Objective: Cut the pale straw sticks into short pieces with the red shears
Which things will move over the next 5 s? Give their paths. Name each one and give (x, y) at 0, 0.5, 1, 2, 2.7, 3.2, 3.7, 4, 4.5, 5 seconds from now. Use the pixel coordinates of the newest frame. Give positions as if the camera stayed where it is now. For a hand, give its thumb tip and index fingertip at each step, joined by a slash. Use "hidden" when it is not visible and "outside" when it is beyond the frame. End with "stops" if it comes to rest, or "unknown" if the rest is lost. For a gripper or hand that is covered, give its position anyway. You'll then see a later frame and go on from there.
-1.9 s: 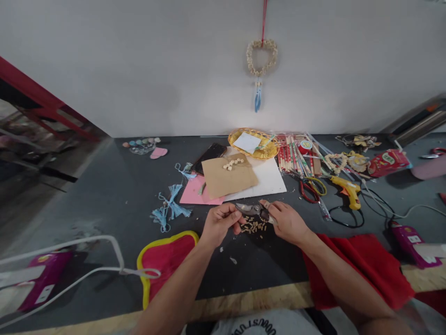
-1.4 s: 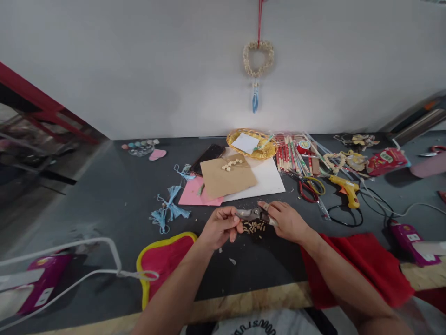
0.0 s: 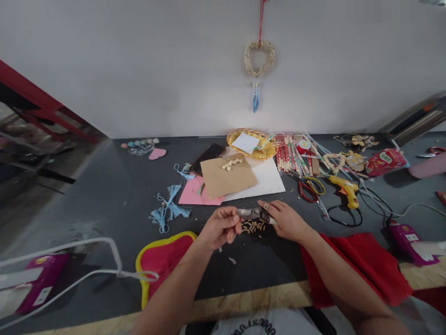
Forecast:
red-handled shears: (260, 214) (262, 214) (276, 189) (281, 191) stops
short pale straw stick: (238, 214) (230, 215) (252, 216) (253, 219) (243, 205) (244, 205) (244, 205) (244, 204) (248, 208) (256, 217)
left hand: (241, 218)/(240, 223) (230, 217)/(230, 222) (253, 219)/(251, 223) (252, 218)/(252, 222) (245, 206)/(245, 207) (245, 207)/(245, 208) (245, 208)/(246, 206) (245, 207)/(246, 206) (250, 211)/(249, 210) (258, 220)/(257, 222)
right hand: (273, 221)/(258, 203) (274, 216)/(260, 199) (276, 201)/(274, 199) (261, 217)/(263, 223) (272, 208)/(266, 211) (269, 210)/(264, 211) (269, 209)/(263, 209) (269, 209)/(261, 210) (268, 214)/(265, 217) (259, 218)/(259, 219)

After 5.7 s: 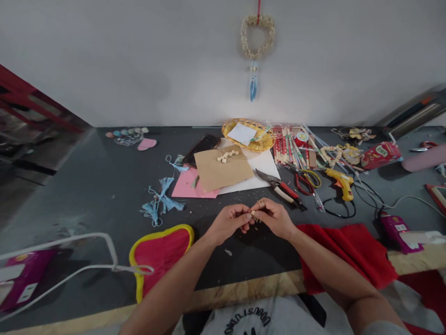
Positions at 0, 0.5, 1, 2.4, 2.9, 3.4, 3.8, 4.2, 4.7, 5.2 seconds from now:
red-handled shears: (277, 184) (277, 184) (277, 184) (275, 183) (269, 184) (260, 193) (257, 196) stops
short pale straw stick: (252, 213) (252, 213) (252, 212) (241, 198) (239, 197) (231, 193) stops
left hand: (255, 215)/(253, 219) (255, 215)/(254, 218) (255, 215)/(253, 218) (242, 201)/(243, 200) (242, 200)/(241, 199) (234, 196)/(235, 195) (236, 197)/(237, 201) (237, 198)/(238, 203) (236, 199)/(237, 205) (235, 199)/(237, 207)
right hand: (254, 213)/(253, 213) (254, 212)/(253, 211) (255, 212)/(253, 211) (278, 193)/(279, 193) (274, 208)/(269, 198) (278, 212)/(262, 199) (278, 214)/(263, 202) (279, 213)/(263, 202) (278, 213)/(263, 202) (270, 210)/(260, 192)

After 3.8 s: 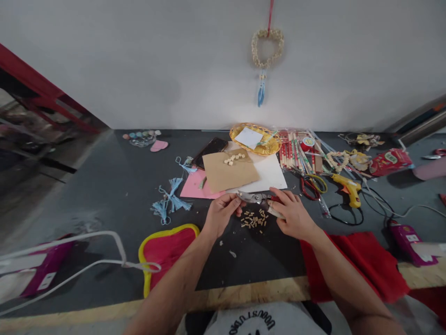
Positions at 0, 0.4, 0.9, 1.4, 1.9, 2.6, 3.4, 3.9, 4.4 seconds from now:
left hand: (242, 199)/(243, 202) (243, 200)/(244, 205) (242, 200)/(243, 207) (241, 201)/(242, 209) (242, 205)/(239, 212) (244, 204)/(242, 207) (241, 205)/(238, 211) (240, 202)/(242, 206) (240, 204)/(241, 211)
right hand: (283, 217)/(268, 205) (284, 216)/(268, 205) (283, 216)/(268, 205) (275, 213)/(266, 195) (274, 214)/(263, 196) (275, 213)/(265, 195) (271, 217)/(261, 198) (273, 213)/(263, 195) (272, 215)/(261, 198)

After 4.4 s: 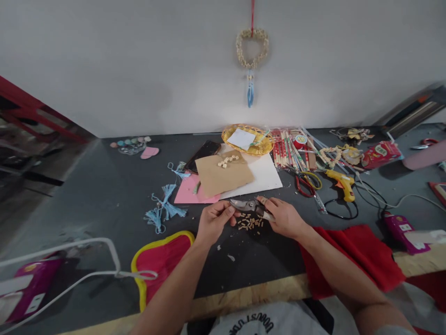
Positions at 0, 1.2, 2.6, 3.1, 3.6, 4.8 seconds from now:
red-handled shears: (255, 207) (257, 203) (266, 194) (264, 194) (288, 175) (255, 199)
left hand: (235, 207)/(236, 214) (236, 204)/(237, 207) (232, 205)/(232, 208) (236, 203)/(235, 204) (233, 201)/(233, 203) (237, 203)/(237, 207)
right hand: (268, 215)/(257, 198) (270, 211)/(259, 194) (272, 204)/(269, 191) (270, 206)/(267, 204) (284, 194)/(282, 190) (268, 215)/(259, 206)

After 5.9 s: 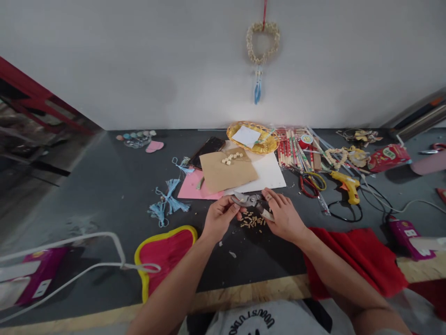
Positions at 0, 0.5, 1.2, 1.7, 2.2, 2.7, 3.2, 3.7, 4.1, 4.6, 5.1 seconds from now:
red-handled shears: (256, 201) (258, 202) (257, 203) (258, 204) (258, 205) (259, 207) (259, 202) (271, 185) (276, 188) stops
short pale straw stick: (235, 202) (236, 202) (236, 205) (237, 206) (237, 210) (239, 212) (238, 206) (239, 198) (255, 214) (255, 217) (256, 219)
left hand: (242, 204)/(240, 207) (243, 206)/(242, 211) (243, 207)/(243, 213) (245, 209)/(243, 215) (245, 211)/(244, 217) (245, 216)/(243, 221) (245, 208)/(243, 213) (242, 201)/(242, 207) (257, 216)/(253, 224) (257, 222)/(255, 230) (255, 224)/(255, 234)
right hand: (266, 214)/(262, 192) (271, 213)/(262, 193) (269, 214)/(261, 193) (270, 213)/(261, 192) (272, 215)/(259, 194) (273, 215)/(259, 193) (272, 210)/(264, 205) (278, 199)/(273, 189) (268, 206)/(265, 200) (258, 217)/(260, 222) (257, 220)/(260, 225)

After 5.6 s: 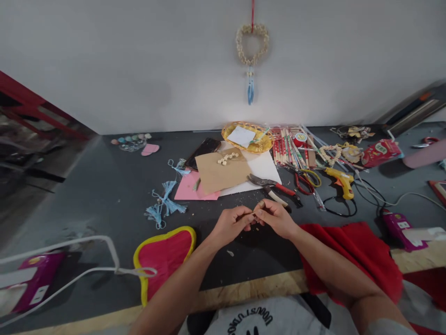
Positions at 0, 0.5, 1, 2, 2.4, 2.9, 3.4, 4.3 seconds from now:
red-handled shears: (272, 187) (272, 187) (271, 185) (268, 190) (255, 197) (254, 198) (253, 200) (254, 203)
short pale straw stick: (253, 214) (250, 213) (240, 199) (231, 195) (231, 197) (233, 200) (232, 203) (234, 206)
left hand: (253, 218)/(254, 221) (252, 216)/(251, 218) (241, 202)/(241, 202) (233, 198)/(233, 199) (233, 198)/(233, 200) (238, 202)/(237, 206) (238, 204)/(237, 209) (239, 205)/(239, 213)
right hand: (255, 211)/(257, 215) (253, 213)/(250, 212) (270, 198)/(273, 193) (273, 203)/(265, 192) (270, 210)/(259, 201) (268, 210)/(257, 202) (266, 210)/(257, 203) (262, 213)/(258, 192)

